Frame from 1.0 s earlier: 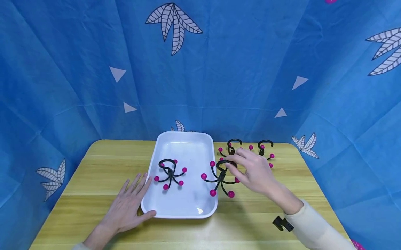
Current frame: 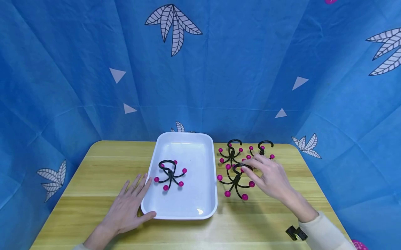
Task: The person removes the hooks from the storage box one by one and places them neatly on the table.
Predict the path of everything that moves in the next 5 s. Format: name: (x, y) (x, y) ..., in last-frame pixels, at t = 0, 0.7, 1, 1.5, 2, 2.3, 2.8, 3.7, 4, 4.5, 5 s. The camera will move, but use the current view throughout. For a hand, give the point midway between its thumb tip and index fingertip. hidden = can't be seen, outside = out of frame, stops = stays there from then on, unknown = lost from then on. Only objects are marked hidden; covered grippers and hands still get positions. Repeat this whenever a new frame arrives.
right hand: (242, 166) (241, 171) (239, 171) (238, 170) (238, 170) (236, 168) (225, 165) (193, 164) (183, 163) (173, 163) (168, 161)

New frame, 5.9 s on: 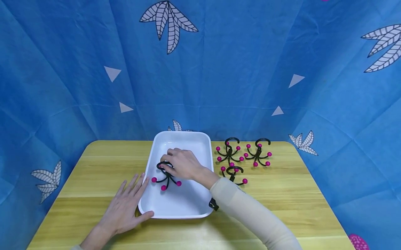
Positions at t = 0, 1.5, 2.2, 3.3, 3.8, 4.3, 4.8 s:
black hook with pink ball tips: (167, 175) (178, 176) (186, 172) (211, 163) (226, 161) (239, 162) (252, 160)
right hand: (164, 164) (177, 163) (187, 159) (215, 150) (230, 146) (247, 147) (260, 147)

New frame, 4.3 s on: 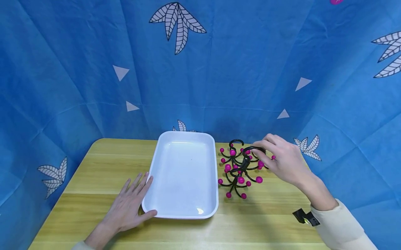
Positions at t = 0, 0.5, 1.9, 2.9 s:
black hook with pink ball tips: (244, 165) (258, 163) (266, 175) (269, 182)
right hand: (253, 150) (267, 150) (272, 162) (276, 172)

